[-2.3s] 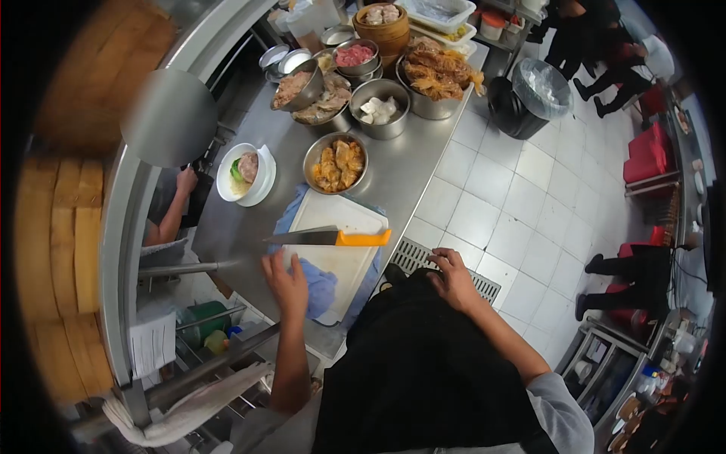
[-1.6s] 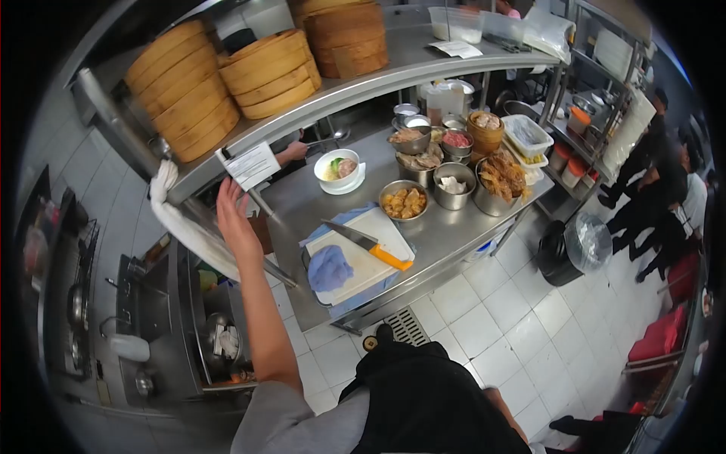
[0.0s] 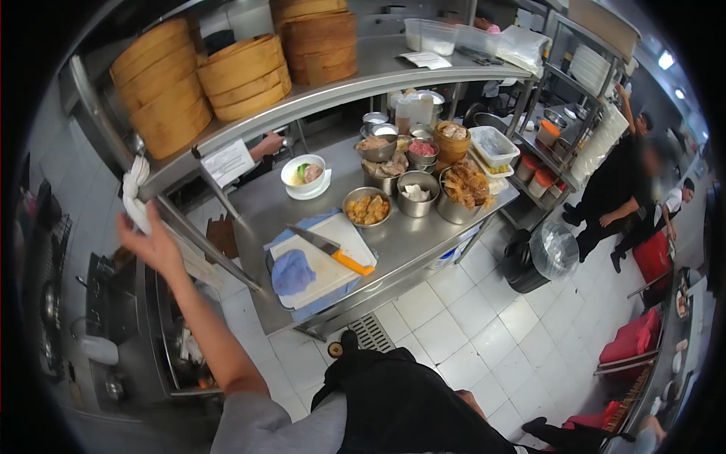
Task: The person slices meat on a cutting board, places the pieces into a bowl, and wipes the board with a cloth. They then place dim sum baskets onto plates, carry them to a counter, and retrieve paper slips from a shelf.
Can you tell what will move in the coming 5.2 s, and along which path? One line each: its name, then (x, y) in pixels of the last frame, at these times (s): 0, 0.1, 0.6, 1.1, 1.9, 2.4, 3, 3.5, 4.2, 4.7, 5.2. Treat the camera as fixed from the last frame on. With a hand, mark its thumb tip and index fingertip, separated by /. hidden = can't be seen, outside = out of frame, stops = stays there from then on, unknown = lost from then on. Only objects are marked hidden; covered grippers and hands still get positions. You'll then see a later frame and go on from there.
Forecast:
left hand: (149, 202)/(135, 206) (168, 194)/(163, 201) (177, 196)/(180, 206) (177, 196)/(180, 206) (177, 197)/(179, 207) (177, 198)/(180, 207) (177, 198)/(179, 205) (178, 198)/(179, 207) (176, 198)/(181, 208) (178, 198)/(179, 208) (174, 203)/(176, 209)
right hand: (450, 393)/(451, 391) (451, 390)/(450, 388) (442, 376)/(442, 375) (443, 401)/(443, 400) (445, 391)/(444, 392) (440, 384)/(441, 384) (441, 386)/(440, 389) (440, 386)/(441, 386) (438, 385)/(439, 384) (440, 386)/(439, 386) (432, 379)/(434, 379)

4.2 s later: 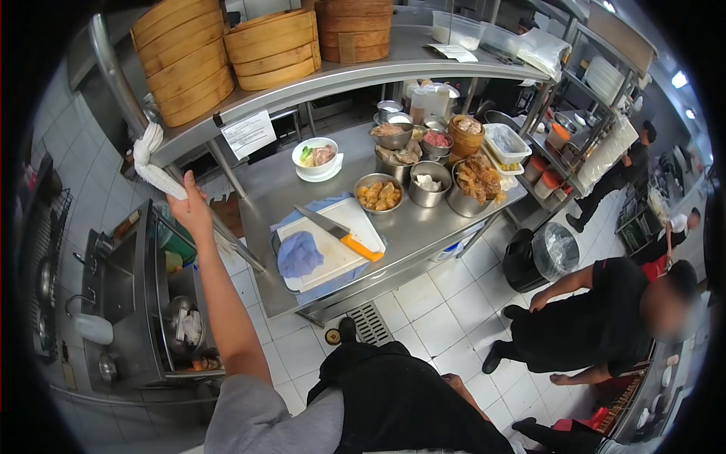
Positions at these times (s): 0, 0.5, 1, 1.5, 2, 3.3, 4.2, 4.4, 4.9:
left hand: (188, 169)/(192, 180) (190, 169)/(190, 180) (184, 175)/(185, 182) (178, 184)/(182, 185) unknown
right hand: (438, 376)/(439, 376) (439, 378)/(438, 378) (431, 371)/(433, 371) (453, 320)/(450, 313) unknown

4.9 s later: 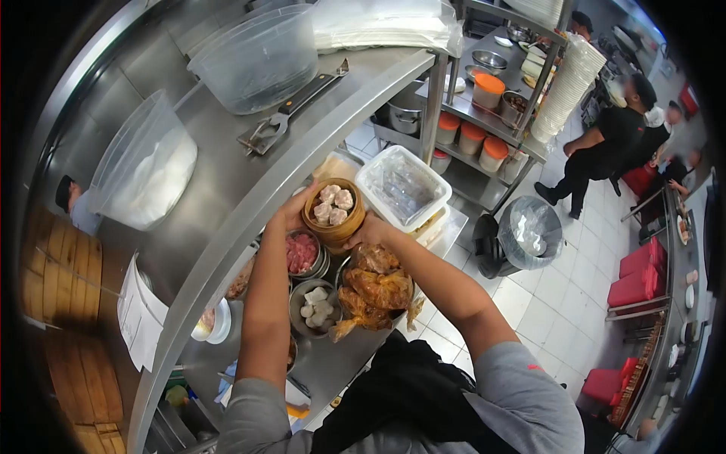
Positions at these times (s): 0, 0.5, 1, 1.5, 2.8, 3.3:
stack of small bamboo steamers with dumplings: (334, 212) (322, 192) (306, 216) (223, 397) (185, 376) (185, 376)
white paper order slip: (255, 222) (255, 222) (255, 222) (255, 222) (255, 222) (221, 302)
left hand: (317, 176)/(334, 188) (300, 152)/(314, 161) (243, 202)/(256, 196) (183, 386)/(204, 372) (172, 395)/(173, 389) (213, 418)/(208, 413)
right hand: (347, 250)/(340, 227) (334, 231)/(363, 188) (324, 264)/(340, 207) (261, 412)/(245, 369) (307, 305)/(300, 283) (209, 329)/(203, 301)

